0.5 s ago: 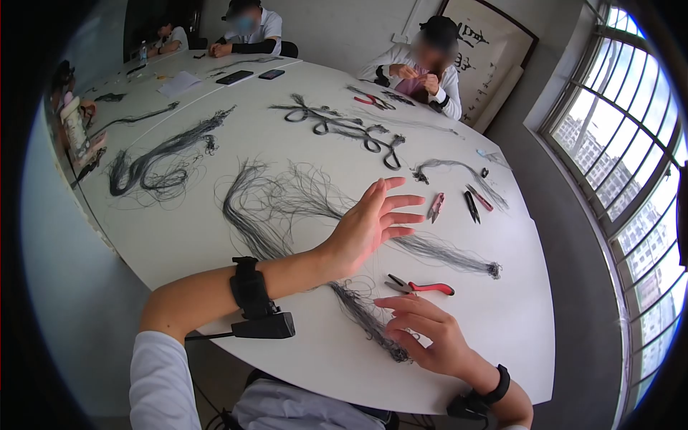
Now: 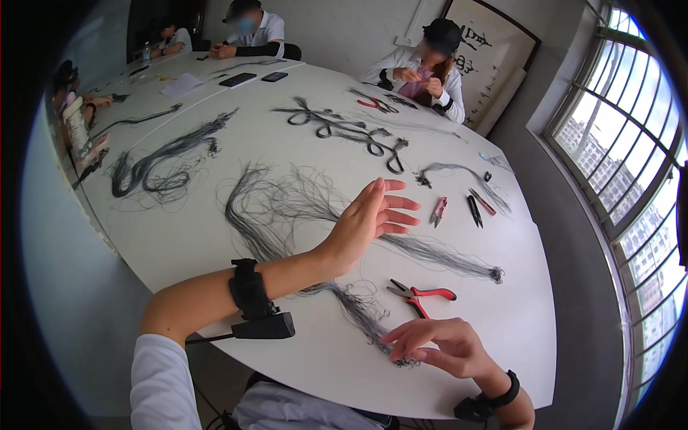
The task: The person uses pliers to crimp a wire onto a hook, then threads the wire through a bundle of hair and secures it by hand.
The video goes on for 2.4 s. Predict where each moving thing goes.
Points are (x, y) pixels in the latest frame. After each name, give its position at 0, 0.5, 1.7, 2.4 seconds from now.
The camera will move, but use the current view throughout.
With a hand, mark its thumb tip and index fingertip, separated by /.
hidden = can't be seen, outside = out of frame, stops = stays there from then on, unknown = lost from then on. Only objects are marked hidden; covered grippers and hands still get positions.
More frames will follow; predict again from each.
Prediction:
thin gray wire strand with hook: hidden (409, 323) (442, 287) (414, 295)
left hand: (379, 178)/(406, 189) (394, 185)/(431, 221) (410, 185)/(461, 258) (430, 245)/(429, 289)
right hand: (418, 353)/(412, 356) (420, 329)/(416, 323) (446, 286)/(444, 294) (412, 343)/(413, 340)

